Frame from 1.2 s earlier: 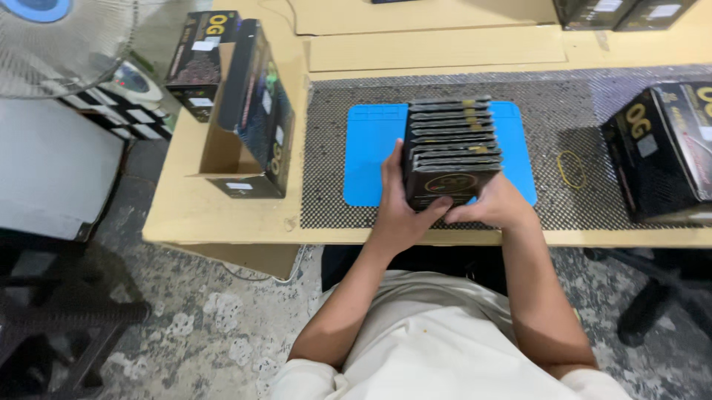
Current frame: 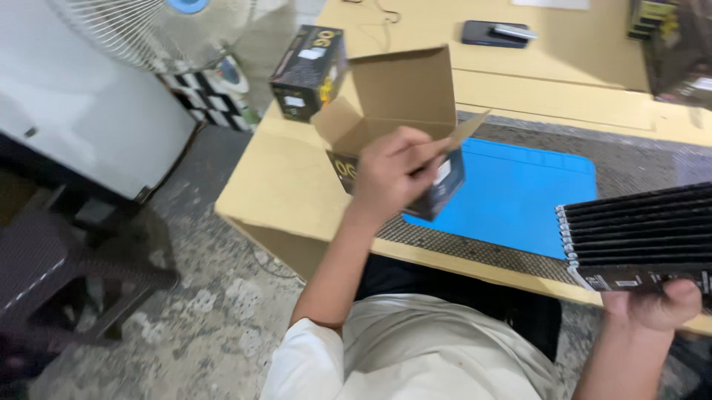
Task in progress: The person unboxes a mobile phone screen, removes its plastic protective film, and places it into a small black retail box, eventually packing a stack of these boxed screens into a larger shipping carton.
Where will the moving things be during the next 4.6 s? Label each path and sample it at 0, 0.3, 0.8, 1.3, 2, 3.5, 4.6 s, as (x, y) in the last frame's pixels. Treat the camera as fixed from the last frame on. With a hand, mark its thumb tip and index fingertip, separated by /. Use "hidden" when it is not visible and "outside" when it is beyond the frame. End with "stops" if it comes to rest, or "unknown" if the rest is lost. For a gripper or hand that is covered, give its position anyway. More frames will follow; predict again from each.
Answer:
stack of slim black screen packs: (643, 239) outside outside (533, 136) (502, 182) (496, 167) (493, 167)
black OG cardboard box: (400, 150) (496, 167) (511, 171) (481, 194) (522, 173) (499, 172) (492, 177)
left hand: (442, 155)/(449, 142) (591, 183)/(610, 175) (438, 177)/(419, 151) (441, 169)/(430, 123) (452, 186)/(453, 128) (418, 152)/(424, 140) (449, 170)/(420, 119)
right hand: (684, 275)/(670, 214) outside outside (529, 203)/(572, 113) (511, 238)/(525, 144) (461, 224)/(472, 163) (542, 179)/(574, 133)

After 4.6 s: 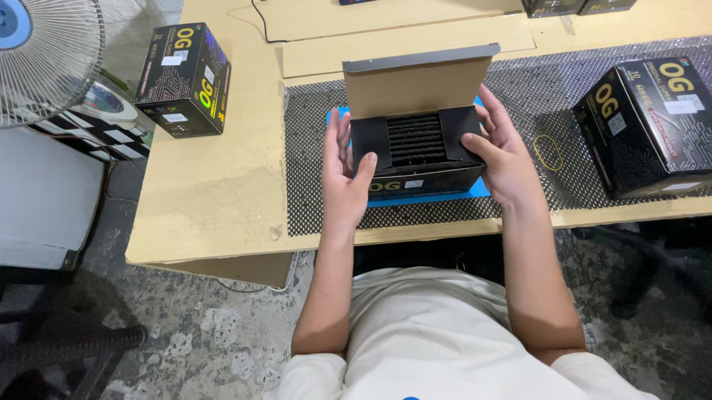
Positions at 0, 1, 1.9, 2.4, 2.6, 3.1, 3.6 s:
black OG cardboard box: (417, 150) (417, 150) (416, 151) (457, 153) (492, 154) (607, 132) (607, 142)
left hand: (374, 154)/(331, 109) (386, 173)/(382, 158) (371, 166)/(344, 130) (400, 145)/(396, 110) (430, 141)/(428, 102) (590, 213)/(572, 145) (546, 195)/(537, 144)
right hand: (466, 140)/(483, 88) (472, 161)/(476, 145) (443, 189)/(468, 119) (462, 207)/(507, 145) (497, 207)/(558, 171) (552, 172)/(628, 180) (570, 187)/(606, 172)

